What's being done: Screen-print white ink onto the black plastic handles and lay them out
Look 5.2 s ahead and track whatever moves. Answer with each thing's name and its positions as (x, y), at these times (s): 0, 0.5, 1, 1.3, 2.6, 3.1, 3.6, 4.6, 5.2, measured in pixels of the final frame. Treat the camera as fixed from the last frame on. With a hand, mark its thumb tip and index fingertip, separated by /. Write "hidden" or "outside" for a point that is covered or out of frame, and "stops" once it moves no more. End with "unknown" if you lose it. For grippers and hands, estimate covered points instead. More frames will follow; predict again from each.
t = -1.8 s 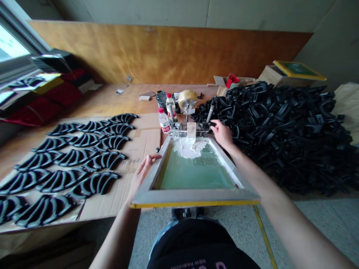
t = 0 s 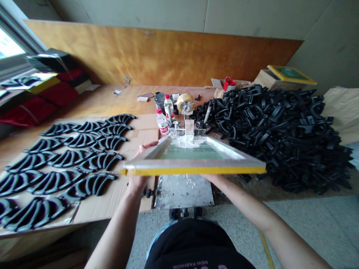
screen-printing frame with green mesh: (191, 155) (189, 176) (189, 176) (189, 178) (197, 143) (194, 140) (191, 173) (189, 175) (194, 139)
small squeegee: (190, 129) (188, 144) (185, 162) (187, 136) (186, 128) (186, 128) (186, 128) (186, 161) (189, 127)
left hand: (143, 147)/(156, 147) (165, 177)/(162, 171) (164, 177)/(162, 172) (160, 172)/(160, 167) (134, 193)/(133, 203) (147, 147)/(150, 151) (152, 162)/(160, 164) (165, 176)/(164, 171) (148, 139)/(156, 137)

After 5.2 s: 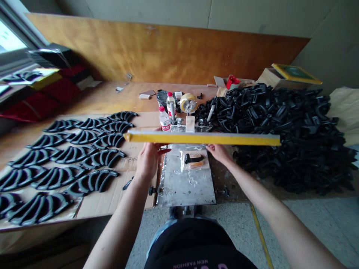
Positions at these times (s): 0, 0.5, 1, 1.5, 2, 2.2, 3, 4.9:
screen-printing frame with green mesh: (197, 137) (188, 139) (188, 139) (196, 135) (192, 169) (191, 173) (190, 174) (198, 136)
small squeegee: (190, 123) (190, 123) (190, 123) (190, 123) (190, 123) (192, 136) (191, 160) (192, 127)
curved black plastic handle: (194, 158) (158, 188) (124, 192) stops
curved black plastic handle: hidden hidden (234, 156) (190, 159) hidden hidden hidden (123, 192)
left hand: (152, 137)/(160, 134) (163, 183)/(169, 185) (135, 188)/(132, 200) (149, 135)/(155, 136) (155, 163)/(161, 163) (166, 178)/(162, 170) (167, 178)/(164, 171) (131, 184)/(132, 193)
right hand: (208, 147)/(208, 143) (203, 172)/(197, 172) (234, 159)/(233, 158) (192, 164)/(190, 165) unknown

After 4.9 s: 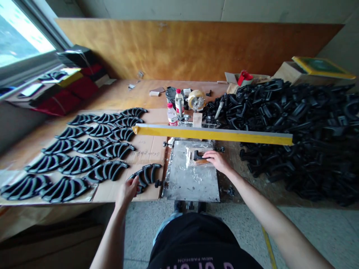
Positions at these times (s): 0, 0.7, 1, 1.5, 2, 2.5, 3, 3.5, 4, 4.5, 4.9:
screen-printing frame with green mesh: (205, 134) (198, 164) (195, 170) (195, 170) (197, 170) (208, 130) stops
small squeegee: (197, 120) (197, 120) (196, 135) (195, 153) (198, 119) stops
curved black plastic handle: (155, 172) (155, 172) (155, 172) (155, 172) (155, 172) (155, 172) (155, 172) (155, 172) (151, 160) (151, 161) (148, 160)
curved black plastic handle: (148, 174) (148, 174) (148, 174) (148, 174) (148, 174) (148, 174) (148, 174) (148, 174) (144, 164) (145, 164) (142, 162)
curved black plastic handle: (142, 178) (142, 178) (142, 178) (142, 178) (142, 178) (142, 178) (142, 178) (142, 178) (139, 169) (139, 168) (137, 167)
curved black plastic handle: (137, 182) (137, 182) (137, 182) (137, 182) (137, 182) (137, 182) (137, 182) (137, 182) (132, 174) stops
curved black plastic handle: (132, 183) (129, 188) (129, 188) (129, 188) (129, 188) (129, 188) (129, 188) (129, 188) (127, 179) stops
curved black plastic handle: (201, 156) hidden hidden hidden hidden (199, 156) (146, 194) (123, 194) (120, 188) stops
left hand: (139, 176)/(139, 184) (158, 152)/(167, 155) (172, 171)/(171, 165) (172, 171)/(172, 168) (164, 162)/(166, 159) (165, 141)/(169, 139) (137, 193)/(146, 198) (127, 191)/(134, 199) (133, 184)/(133, 180) (130, 179)/(131, 179) (131, 184)/(129, 179)
right hand: (207, 158)/(202, 158) (219, 144)/(216, 142) (195, 139)/(194, 134) (199, 156)/(197, 158) (200, 128)/(199, 116) (205, 159)/(203, 155) (154, 189)/(153, 185) (148, 177)/(149, 172) (141, 174)/(141, 169) (139, 175)/(144, 171) (136, 176)/(136, 170)

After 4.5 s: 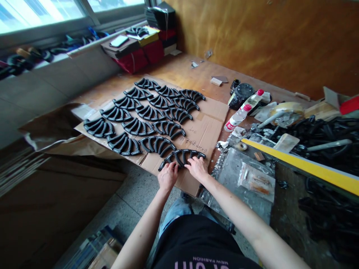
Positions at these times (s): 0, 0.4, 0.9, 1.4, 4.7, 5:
curved black plastic handle: (199, 155) (197, 154) (196, 153) (210, 144) (222, 109) (222, 109)
curved black plastic handle: (192, 155) (190, 153) (190, 152) (204, 144) (217, 107) (217, 107)
curved black plastic handle: (185, 156) (184, 155) (184, 153) (198, 144) (213, 105) (213, 105)
curved black plastic handle: (179, 158) (178, 157) (177, 156) (191, 146) (209, 104) (209, 104)
curved black plastic handle: (171, 160) (170, 160) (170, 160) (184, 149) (205, 103) (205, 103)
curved black plastic handle: (164, 166) (164, 166) (164, 168) (170, 160) (189, 167) (184, 166)
crumpled white rag: (222, 145) (222, 145) (222, 145) (222, 145) (216, 145) (202, 160)
left hand: (177, 165)/(175, 163) (176, 170)/(174, 163) (174, 174)/(174, 167) (191, 158)/(192, 158) (186, 171)/(186, 166) (182, 170)/(181, 165)
right hand: (186, 165)/(188, 162) (183, 165)/(184, 158) (180, 162)/(181, 161) (194, 154)/(194, 152) (221, 144)/(219, 143) (204, 158)/(203, 158)

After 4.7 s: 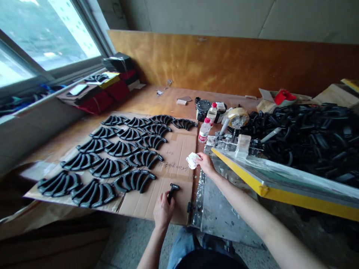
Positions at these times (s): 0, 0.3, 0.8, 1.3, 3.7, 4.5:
curved black plastic handle: (172, 192) (167, 193) (163, 198) (166, 193) hidden (243, 185)
crumpled white rag: (193, 160) (182, 180) (171, 190) (182, 197) hidden hidden
right hand: (195, 159)/(194, 158) (184, 177)/(183, 178) (167, 188)/(172, 184) (178, 194)/(181, 191) (291, 198)/(297, 193) (247, 190)/(239, 183)

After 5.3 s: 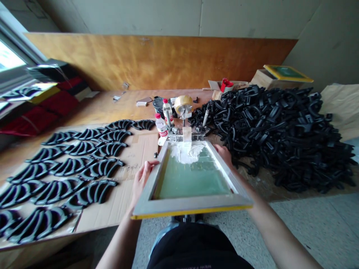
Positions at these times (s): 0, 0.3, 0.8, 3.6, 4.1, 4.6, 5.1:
screen-printing frame with green mesh: (189, 173) (190, 180) (189, 180) (190, 180) (190, 178) (190, 180) (187, 166)
small squeegee: (187, 135) (187, 141) (187, 165) (186, 136) (187, 157) (189, 167) (187, 131)
left hand: (149, 163)/(158, 164) (166, 177)/(162, 170) (166, 177)/(164, 172) (155, 171)/(160, 169) (166, 180)/(163, 175) (165, 180)/(163, 175) unknown

